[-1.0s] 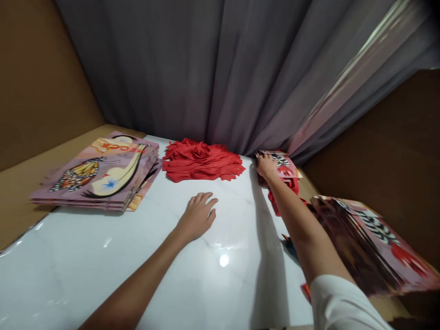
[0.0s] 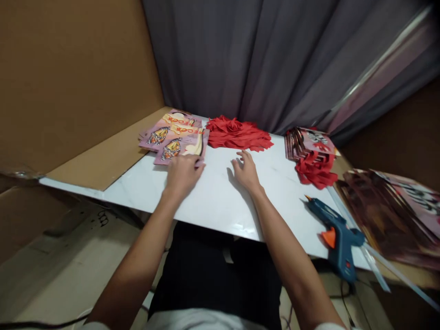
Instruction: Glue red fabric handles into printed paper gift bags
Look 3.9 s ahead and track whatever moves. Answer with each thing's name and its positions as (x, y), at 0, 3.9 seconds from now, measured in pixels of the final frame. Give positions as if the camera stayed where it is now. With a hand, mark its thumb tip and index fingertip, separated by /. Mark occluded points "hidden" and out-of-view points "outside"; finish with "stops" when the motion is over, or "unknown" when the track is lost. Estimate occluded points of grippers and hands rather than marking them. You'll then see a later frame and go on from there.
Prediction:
butterfly and zebra printed paper gift bag: (181, 147) (234, 161)
left hand: (202, 164)/(201, 162) (240, 187)/(241, 180)
right hand: (235, 160)/(236, 152) (240, 201)/(236, 187)

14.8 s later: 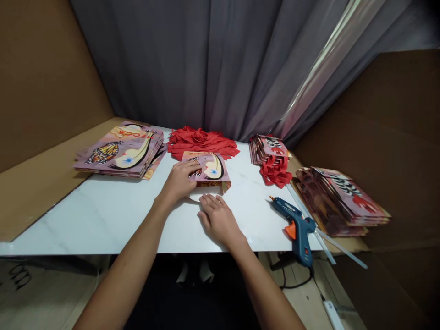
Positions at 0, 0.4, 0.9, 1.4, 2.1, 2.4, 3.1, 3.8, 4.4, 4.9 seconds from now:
butterfly and zebra printed paper gift bag: (206, 171) (206, 171) (205, 171) (205, 171) (194, 163) (196, 169) (196, 170) (196, 174) (168, 178) (171, 186)
left hand: (191, 180)/(203, 167) (190, 181)/(203, 167) (188, 181)/(202, 167) (193, 179)/(203, 168) (198, 184)/(202, 176) (189, 185)/(196, 182) (201, 213)/(203, 202) (206, 211)/(203, 198) (147, 204)/(133, 188) (125, 217)/(100, 195)
right hand: (200, 213)/(197, 198) (201, 215)/(199, 198) (201, 215)/(196, 199) (200, 212)/(196, 199) (201, 175)/(203, 172) (197, 182)/(201, 178) (193, 175)/(201, 188) (222, 193)/(225, 182) (196, 198)/(190, 186) (207, 160)/(206, 153)

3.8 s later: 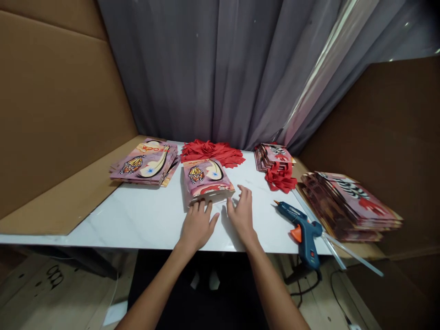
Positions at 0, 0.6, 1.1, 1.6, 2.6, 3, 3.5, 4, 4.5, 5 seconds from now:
butterfly and zebra printed paper gift bag: (206, 181) (182, 184) (184, 191) (184, 191) (184, 191) (184, 191) (189, 192) (189, 191) (206, 209) (197, 203)
red fabric handle strip: hidden hidden hidden hidden (201, 167) (209, 163) (217, 180) (224, 225) (202, 227) (199, 256)
left hand: (215, 214)/(211, 202) (165, 207)/(154, 193) (148, 217)/(130, 198) unknown
right hand: (228, 197)/(231, 186) (205, 201)/(200, 191) (214, 168)/(214, 161) (214, 171)/(213, 166) (212, 170)/(212, 165) (229, 149)/(224, 148) (236, 149)/(234, 150) (239, 215)/(234, 211) (202, 230)/(197, 234) (205, 232)/(199, 235)

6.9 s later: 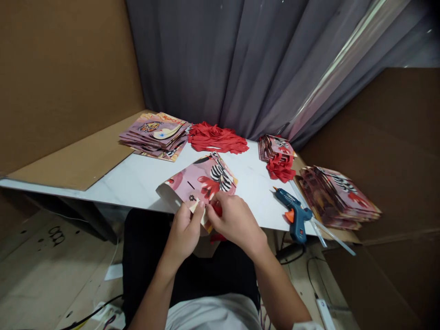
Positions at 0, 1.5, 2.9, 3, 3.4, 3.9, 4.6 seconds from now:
butterfly and zebra printed paper gift bag: (199, 186) (208, 194) (213, 205) (213, 205) (214, 202) (207, 168) (215, 167)
red fabric handle strip: (217, 236) (247, 228) (235, 251) (235, 252) (243, 252) (217, 221) (208, 208)
left hand: (204, 200)/(201, 206) (191, 210)/(185, 202) (210, 229)/(200, 195) (210, 230)/(201, 196) (210, 230)/(204, 196) (200, 203)/(230, 179) (214, 188)/(223, 187)
right hand: (210, 206)/(213, 213) (305, 244)/(305, 244) (219, 205)/(222, 215) (219, 206)/(223, 217) (220, 202)/(224, 214) (227, 183)/(230, 184) (226, 191)/(221, 184)

